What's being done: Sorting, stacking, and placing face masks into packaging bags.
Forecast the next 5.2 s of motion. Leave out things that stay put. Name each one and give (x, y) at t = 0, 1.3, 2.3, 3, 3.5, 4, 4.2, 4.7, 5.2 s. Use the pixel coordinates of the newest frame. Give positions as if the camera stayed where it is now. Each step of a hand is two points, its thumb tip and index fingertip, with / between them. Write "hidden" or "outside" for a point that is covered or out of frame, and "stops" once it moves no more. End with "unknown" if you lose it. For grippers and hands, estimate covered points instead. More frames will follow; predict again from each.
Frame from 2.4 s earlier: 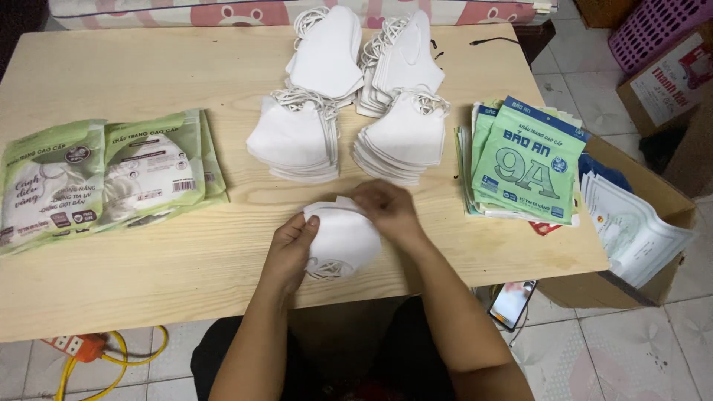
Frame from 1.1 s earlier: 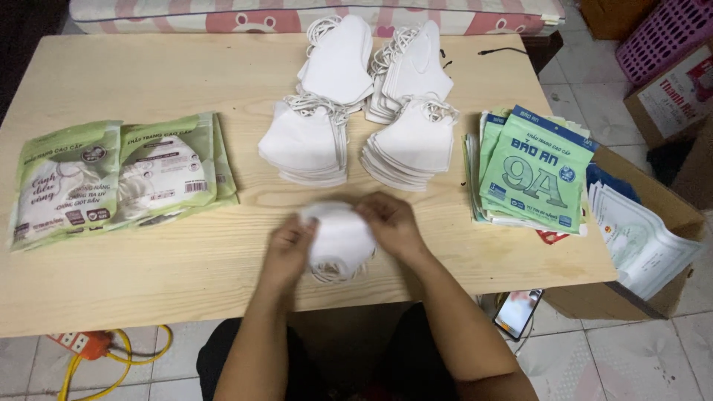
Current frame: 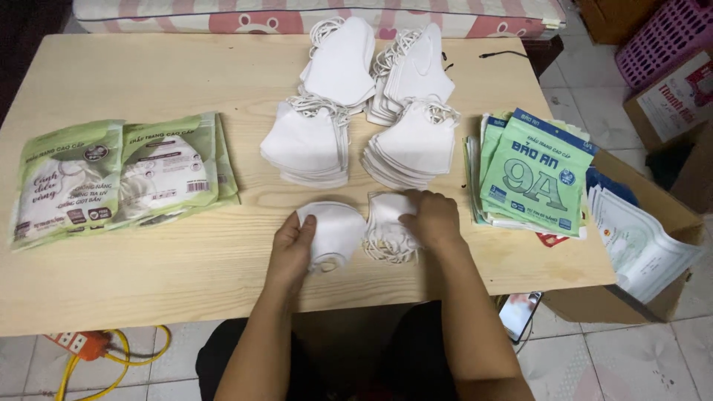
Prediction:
stack of white face masks: (332, 234) (350, 242) (323, 229) (346, 241) (324, 232) (323, 231) (324, 232) (348, 243) (320, 228)
small pile of white face masks: (393, 226) (379, 219) stops
left hand: (309, 216)/(315, 206) (327, 225)/(334, 214) (302, 214)/(307, 202) (324, 220)/(331, 210) (302, 216)/(304, 200) (300, 216)/(302, 202) (304, 217)/(307, 202) (328, 222)/(333, 213) (291, 211)/(294, 201)
right hand: (406, 218)/(406, 197) (358, 227)/(357, 221) (394, 204)/(397, 197) (356, 219)/(361, 217) (400, 210)/(409, 192) (401, 200)/(408, 189) (391, 211)/(396, 199) (353, 231)/(358, 225) (399, 220)/(404, 193)

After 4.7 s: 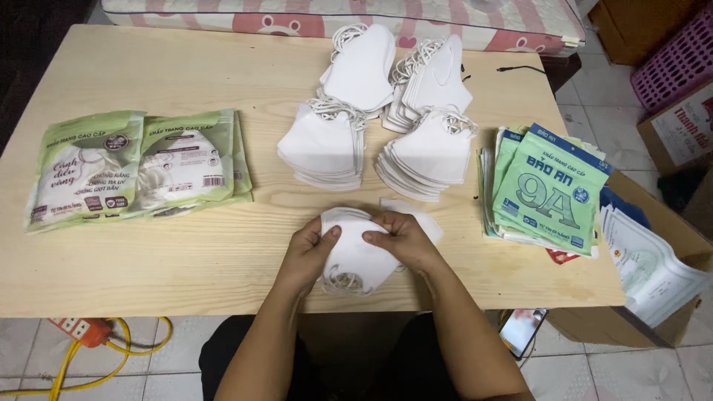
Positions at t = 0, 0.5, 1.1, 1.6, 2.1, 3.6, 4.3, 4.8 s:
stack of white face masks: (358, 248) (330, 232) (332, 235) (354, 245) (336, 234) (345, 241) (335, 238) (352, 248)
left hand: (340, 226)/(345, 217) (303, 213)/(307, 204) (318, 219)/(323, 208) (337, 227)/(342, 218) (313, 216)/(314, 203) (328, 227)/(327, 209) (326, 223)/(326, 207) (344, 231)/(344, 223)
right hand: (363, 237)/(368, 231) (408, 229)/(416, 202) (393, 223)/(396, 212) (364, 233)/(368, 228) (405, 229)/(411, 202) (403, 227)/(416, 204) (388, 244)/(391, 217) (359, 249)/(367, 225)

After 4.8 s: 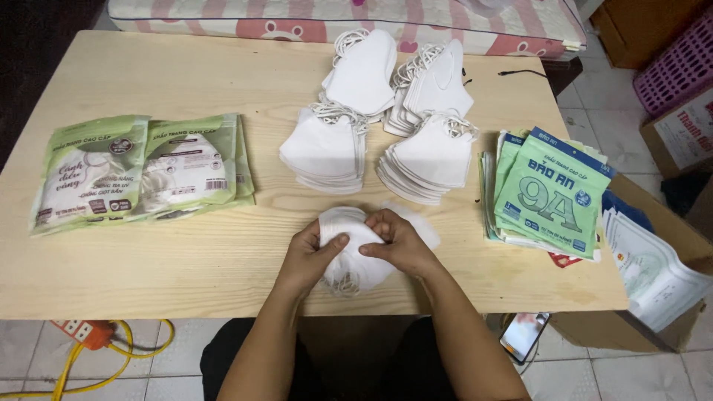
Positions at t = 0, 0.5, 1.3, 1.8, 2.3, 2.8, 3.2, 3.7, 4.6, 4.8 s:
stack of white face masks: (353, 250) (343, 245) (351, 250) (326, 235) (357, 240) (356, 235) (360, 236) (362, 237) (365, 240) (361, 233)
left hand: (345, 233)/(345, 225) (326, 231)/(325, 220) (329, 225)/(329, 218) (308, 224)/(283, 197) (325, 215)/(347, 203) (313, 215)/(332, 195) (321, 229)/(333, 201) (305, 202)/(319, 200) (351, 241)/(349, 228) (343, 227)/(334, 199)
right hand: (360, 251)/(367, 227) (410, 229)/(419, 209) (368, 249)/(372, 224) (372, 240)/(352, 217) (363, 257)/(365, 217) (362, 257)/(363, 224) (364, 250)/(367, 236) (367, 234)/(371, 216) (375, 246)/(376, 231) (366, 244)/(373, 223)

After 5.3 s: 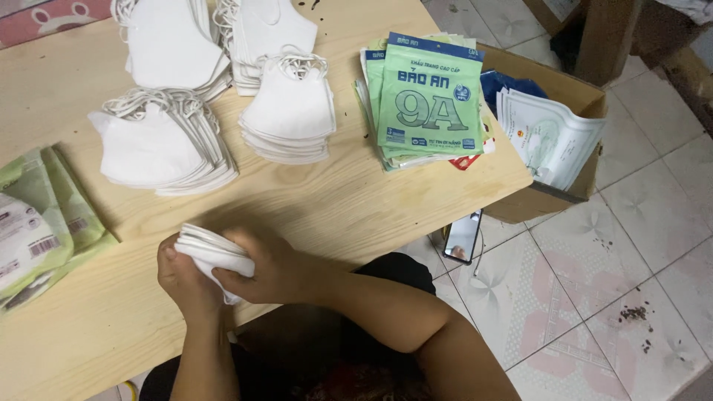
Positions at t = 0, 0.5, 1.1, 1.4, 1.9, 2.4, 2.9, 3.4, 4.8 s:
stack of white face masks: (215, 258) (228, 264) (230, 264) (224, 267) (230, 265) stops
left hand: (169, 245)/(191, 239) (178, 231)/(214, 230) (183, 231)/(222, 220) (174, 229)/(215, 218) (184, 226)/(220, 215) (185, 226)/(219, 216) (172, 224)/(210, 210) (179, 227)/(213, 211) (183, 226)/(217, 211)
right hand: (218, 271)/(219, 246) (250, 246)/(239, 233) (242, 250)/(231, 214) (234, 255)/(216, 250) (239, 264)/(229, 250) (230, 269)/(215, 250) (233, 257)/(211, 231) (231, 266)/(214, 245) (228, 273)/(213, 245)

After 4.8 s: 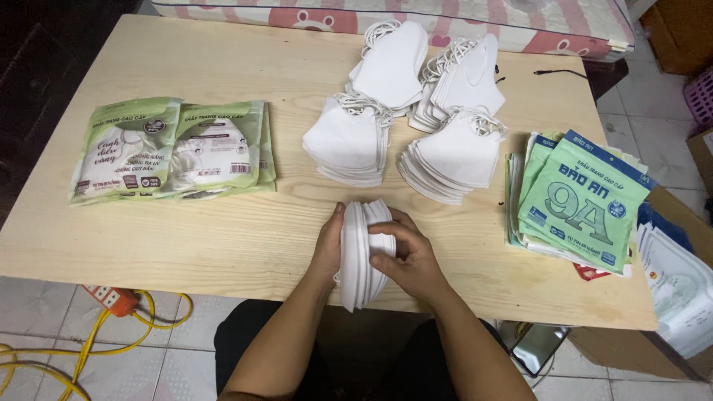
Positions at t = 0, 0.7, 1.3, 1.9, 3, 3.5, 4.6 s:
stack of white face masks: (365, 253) (368, 255) (367, 254) (368, 255) (384, 220) (385, 224) (261, 184)
left hand: (345, 204)/(365, 204) (345, 203)/(361, 206) (346, 205)/(367, 205) (348, 207)/(363, 211) (375, 245)/(376, 227) (376, 249)/(374, 212) (290, 209)/(278, 186)
right hand: (371, 256)/(370, 229) (373, 250)/(371, 227) (379, 239)/(375, 212) (380, 239)/(378, 211) (411, 225)/(425, 203) (401, 237)/(407, 218) (587, 248)/(583, 242)

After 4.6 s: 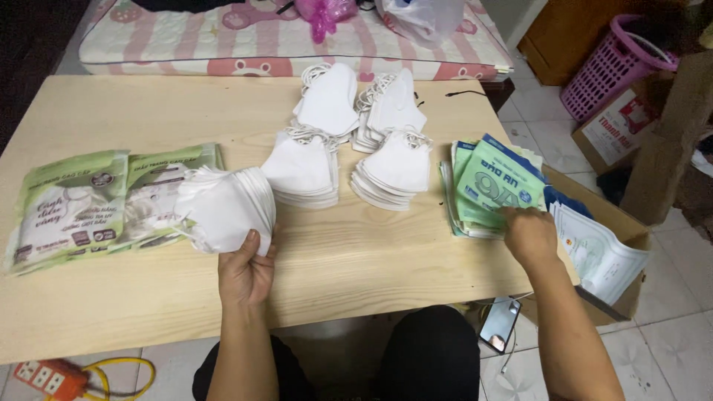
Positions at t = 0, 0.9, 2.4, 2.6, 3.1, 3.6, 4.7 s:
stack of white face masks: (226, 209) (325, 229) (383, 234) (363, 249) (355, 251) (359, 253) (338, 257)
green Bảo An 9A packaging bag: (501, 180) (350, 277) (298, 262) (301, 262) (285, 256) (290, 250) (341, 252)
left hand: (256, 229)/(242, 210) (323, 256)/(315, 230) (338, 262)/(333, 260) (346, 260)/(337, 258) (323, 257)/(315, 237) (333, 254)/(322, 232) (380, 282)/(377, 244)
right hand: (511, 224)/(507, 220) (394, 215)/(359, 211) (390, 236)/(389, 220) (368, 251)/(365, 232) (360, 259)/(359, 246) (353, 258)/(354, 248) (341, 270)/(335, 261)

